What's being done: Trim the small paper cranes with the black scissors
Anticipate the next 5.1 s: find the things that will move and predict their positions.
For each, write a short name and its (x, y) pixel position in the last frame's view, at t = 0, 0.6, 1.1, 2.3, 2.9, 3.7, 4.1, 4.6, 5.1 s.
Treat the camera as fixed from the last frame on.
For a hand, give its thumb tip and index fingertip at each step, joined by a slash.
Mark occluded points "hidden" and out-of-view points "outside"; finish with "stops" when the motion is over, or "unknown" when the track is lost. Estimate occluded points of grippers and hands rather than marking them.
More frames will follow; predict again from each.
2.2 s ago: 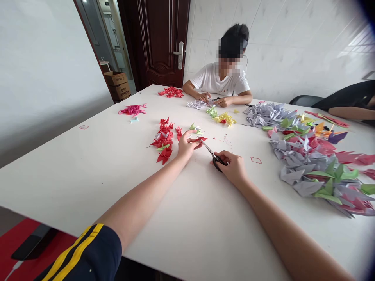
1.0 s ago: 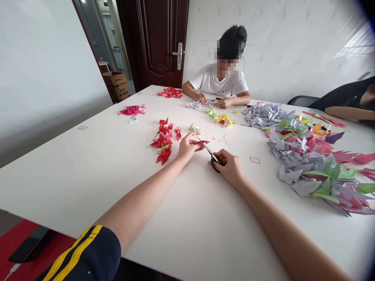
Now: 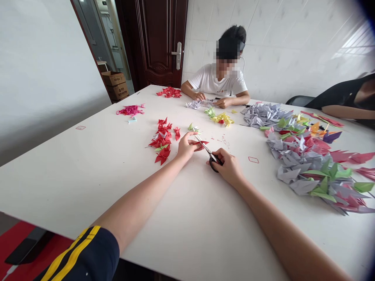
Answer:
small red paper crane: (200, 144) (193, 139) stops
left hand: (204, 145)/(198, 134) (196, 139)/(193, 134) (191, 139)/(191, 136) stops

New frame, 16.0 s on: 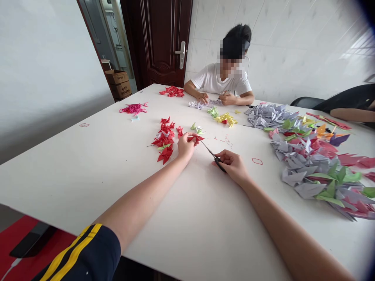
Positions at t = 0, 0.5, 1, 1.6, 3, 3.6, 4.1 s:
black-handled scissors: (214, 156) (219, 156) (214, 157) (214, 156) (214, 156) (226, 150) (216, 155)
right hand: (213, 162)/(216, 159) (216, 160)/(219, 157) (213, 163)/(215, 160) (215, 164)/(215, 159) (215, 162)/(215, 158) (223, 155)/(227, 152) (217, 161)/(219, 158)

